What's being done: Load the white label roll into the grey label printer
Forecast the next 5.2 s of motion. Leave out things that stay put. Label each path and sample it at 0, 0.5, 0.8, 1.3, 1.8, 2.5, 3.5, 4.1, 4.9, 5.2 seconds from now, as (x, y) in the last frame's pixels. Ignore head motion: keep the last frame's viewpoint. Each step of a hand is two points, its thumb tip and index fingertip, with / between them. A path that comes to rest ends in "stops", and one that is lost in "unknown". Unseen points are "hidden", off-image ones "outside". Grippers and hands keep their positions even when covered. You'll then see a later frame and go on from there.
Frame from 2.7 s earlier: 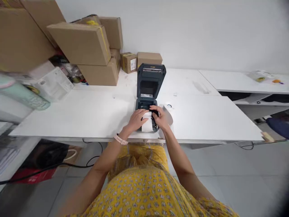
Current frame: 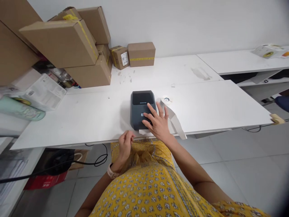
grey label printer with hinged lid: (143, 110) (144, 108) (143, 100) (142, 95) stops
small white label roll: hidden (142, 117) (142, 117) (142, 111) (159, 98) (179, 105) hidden (177, 106) stops
large white label roll: (166, 102) (166, 102) (166, 102) (166, 102) (166, 102) (166, 102) (158, 93) (142, 106) stops
left hand: (132, 131)/(134, 137) (125, 108)/(128, 102) (132, 104)/(130, 97) (135, 110)/(133, 101) (131, 111)/(131, 100) (131, 110)/(130, 99) (131, 110)/(129, 100) (132, 111)/(129, 100) (132, 110)/(131, 102) (132, 109)/(131, 102)
right hand: (142, 120)/(142, 116) (160, 113)/(159, 101) (152, 84)/(157, 72) (142, 104)/(139, 105) (161, 106)/(153, 98) (178, 109)/(176, 100) (154, 106)/(151, 93) (140, 114)/(137, 102) (137, 134)/(135, 121) (137, 134)/(136, 121)

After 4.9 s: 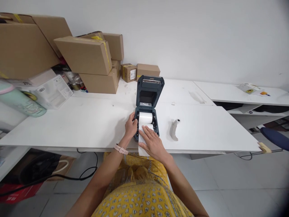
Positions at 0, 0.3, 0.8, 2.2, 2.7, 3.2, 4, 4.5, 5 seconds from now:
grey label printer with hinged lid: (147, 107) (147, 107) (147, 107) (148, 119) (146, 118) (146, 118) (146, 122) stops
left hand: (135, 119)/(136, 112) (136, 119)/(136, 112) (141, 125)/(135, 117) (151, 120)/(141, 102) (153, 112)/(153, 108) (149, 117)/(148, 114) (149, 147)/(143, 152) (130, 133)/(130, 130) (133, 126)/(135, 119)
right hand: (139, 143)/(138, 131) (139, 144)/(139, 131) (139, 146)/(139, 132) (155, 121)/(150, 125) (144, 117)/(143, 107) (150, 120)/(149, 110) (156, 126)/(154, 118) (148, 125)/(155, 114) (161, 123)/(160, 113)

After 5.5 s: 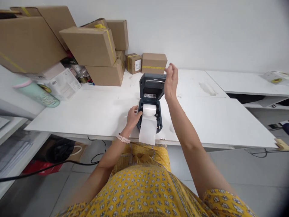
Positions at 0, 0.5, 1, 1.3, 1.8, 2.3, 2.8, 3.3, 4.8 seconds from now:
small white label roll: (183, 114) (183, 114) (183, 114) (183, 114) (183, 114) (188, 111) (148, 113) stops
large white label roll: (149, 110) (149, 110) (149, 109) (173, 102) (170, 110) stops
left hand: (140, 111)/(138, 106) (140, 112)/(139, 108) (139, 112)/(139, 109) (139, 112)/(139, 108) (139, 112)/(139, 108) (139, 112)/(140, 108) (140, 112)/(140, 109) (142, 111)/(141, 109) (149, 123)/(152, 117)
right hand: (169, 71)/(169, 61) (149, 95)/(148, 89) (148, 116)/(143, 102) (170, 109)/(168, 93) (182, 109)/(181, 101) (187, 109)/(179, 105) (146, 115)/(144, 112) (149, 115)/(145, 112) (171, 76)/(170, 70)

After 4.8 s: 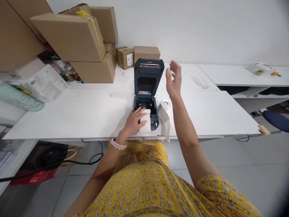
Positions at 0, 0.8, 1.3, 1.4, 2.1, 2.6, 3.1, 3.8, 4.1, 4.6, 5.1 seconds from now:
grey label printer with hinged lid: (146, 95) (146, 111) (146, 110) (146, 110) (146, 110) (146, 110) (147, 108) (146, 95) stops
small white label roll: (146, 113) hidden hidden hidden hidden hidden (146, 119) (146, 119) (145, 112) (146, 110) (147, 100)
left hand: (146, 121)/(148, 115) (137, 118)/(130, 111) (140, 119)/(136, 113) (138, 123)/(134, 116) (150, 131)/(148, 136) (131, 122)/(132, 118) (131, 111)/(129, 105) (139, 110)/(135, 102) (139, 110)/(135, 102) (139, 110)/(132, 98) (136, 110)/(133, 99)
right hand: (167, 71)/(164, 64) (155, 119)/(161, 109) (154, 117)/(159, 109) (154, 117)/(159, 110) (155, 117)/(158, 109) (147, 121)/(145, 116) (155, 107)/(156, 93) (161, 62)/(153, 63) (146, 109)/(142, 107) (145, 113)/(136, 107) (148, 104)/(139, 99)

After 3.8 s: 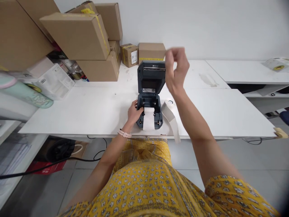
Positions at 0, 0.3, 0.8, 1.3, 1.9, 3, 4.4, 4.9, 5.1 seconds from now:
small white label roll: (149, 111) (149, 110) (149, 108) (151, 99) (156, 86) (181, 111) hidden hidden (178, 112)
large white label roll: (170, 105) (170, 105) (170, 105) (170, 105) (170, 105) (170, 105) hidden (149, 105) (149, 105)
right hand: (166, 58)/(158, 59) (150, 107)/(145, 105) (148, 111)/(139, 105) (152, 102)/(142, 97) (154, 90)/(145, 80) (181, 116)/(179, 107) unknown

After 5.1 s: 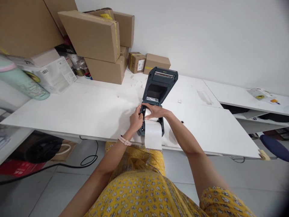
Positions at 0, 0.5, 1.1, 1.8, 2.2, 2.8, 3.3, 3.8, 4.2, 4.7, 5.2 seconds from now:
grey label printer with hinged lid: (154, 101) (154, 101) (154, 101) (154, 101) (154, 101) (153, 117) (152, 117) (152, 118) (152, 117) (153, 117) (155, 118)
left hand: (141, 115)/(142, 105) (141, 114)/(142, 106) (141, 114)/(142, 106) (143, 115)/(141, 109) (145, 73)/(147, 71) (148, 115)/(143, 108) (146, 116)/(137, 110) (146, 117)/(137, 112) (141, 129)/(138, 124) (151, 146)/(148, 149) (142, 126)/(140, 117)
right hand: (144, 119)/(142, 103) (147, 132)/(145, 121) (145, 136)/(144, 125) (149, 139)/(147, 129) (190, 74)/(176, 71) (165, 121)/(167, 112) (162, 119)/(168, 110) (160, 123)/(166, 116) (160, 122)/(167, 115) (160, 122)/(167, 114) (153, 126)/(151, 124)

